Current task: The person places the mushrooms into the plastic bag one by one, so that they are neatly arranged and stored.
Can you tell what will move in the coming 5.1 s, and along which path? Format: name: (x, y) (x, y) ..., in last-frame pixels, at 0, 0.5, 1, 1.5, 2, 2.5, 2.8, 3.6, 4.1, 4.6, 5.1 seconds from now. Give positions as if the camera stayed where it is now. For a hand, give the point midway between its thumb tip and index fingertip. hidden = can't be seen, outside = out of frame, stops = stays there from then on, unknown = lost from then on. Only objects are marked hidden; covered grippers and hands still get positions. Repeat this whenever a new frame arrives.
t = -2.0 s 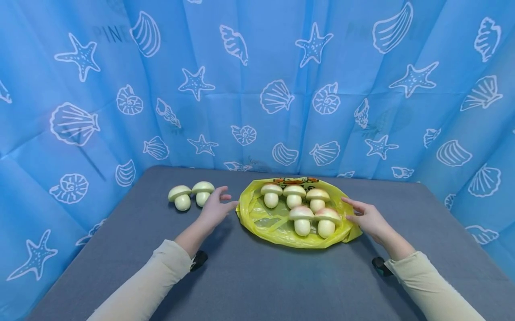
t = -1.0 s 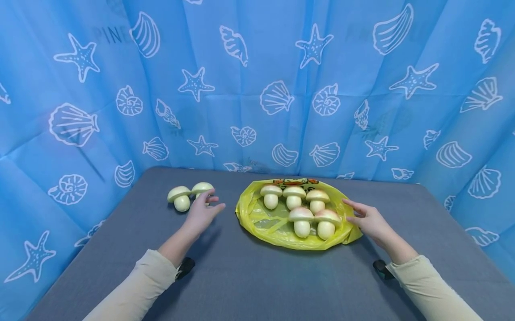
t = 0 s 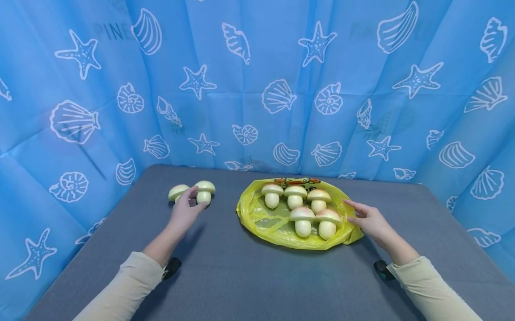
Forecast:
pale cream mushroom: (180, 195) (180, 195) (180, 195) (181, 196) (180, 195) (180, 196) (179, 197) (183, 205) (187, 211) (194, 214) (202, 215)
left hand: (206, 195) (194, 195) (185, 192) (183, 192) (183, 192) (182, 193) (182, 194) (186, 202) (190, 207) (199, 211) (207, 211)

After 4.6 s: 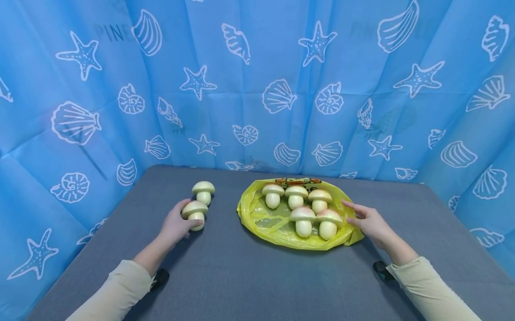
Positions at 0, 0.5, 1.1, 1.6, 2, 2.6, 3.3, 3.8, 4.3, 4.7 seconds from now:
pale cream mushroom: (195, 214) (203, 215) (207, 217) (213, 218) (220, 217) (229, 217) (242, 214) (257, 212) (272, 215) (276, 215)
left hand: (199, 211) (208, 212) (211, 213) (218, 214) (225, 213) (234, 213) (247, 208) (262, 208) (278, 211) (280, 210)

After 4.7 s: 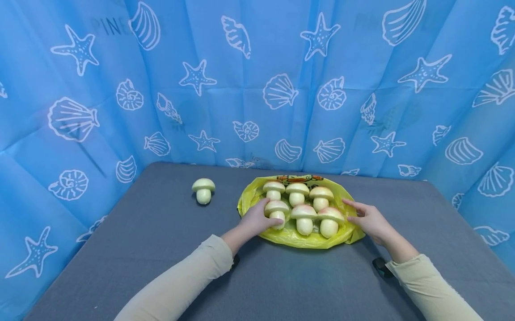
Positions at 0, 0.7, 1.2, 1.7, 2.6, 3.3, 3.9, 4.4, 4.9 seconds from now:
left hand: (281, 207) (282, 209) (282, 212) (281, 212) (253, 202) (219, 196) (203, 189) (204, 186) (206, 184)

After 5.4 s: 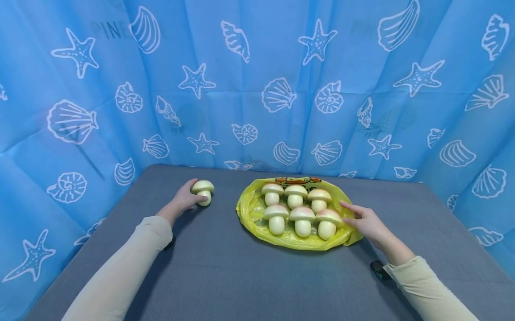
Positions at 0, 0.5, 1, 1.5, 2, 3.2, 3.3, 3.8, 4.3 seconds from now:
pale cream mushroom: (203, 192) (202, 191) (202, 192) (206, 196) (214, 201) (235, 203) (238, 203) (251, 203) (254, 207)
left hand: (206, 188) (204, 189) (203, 190) (208, 193) (216, 197) (238, 200) (241, 199) (254, 198) (256, 202)

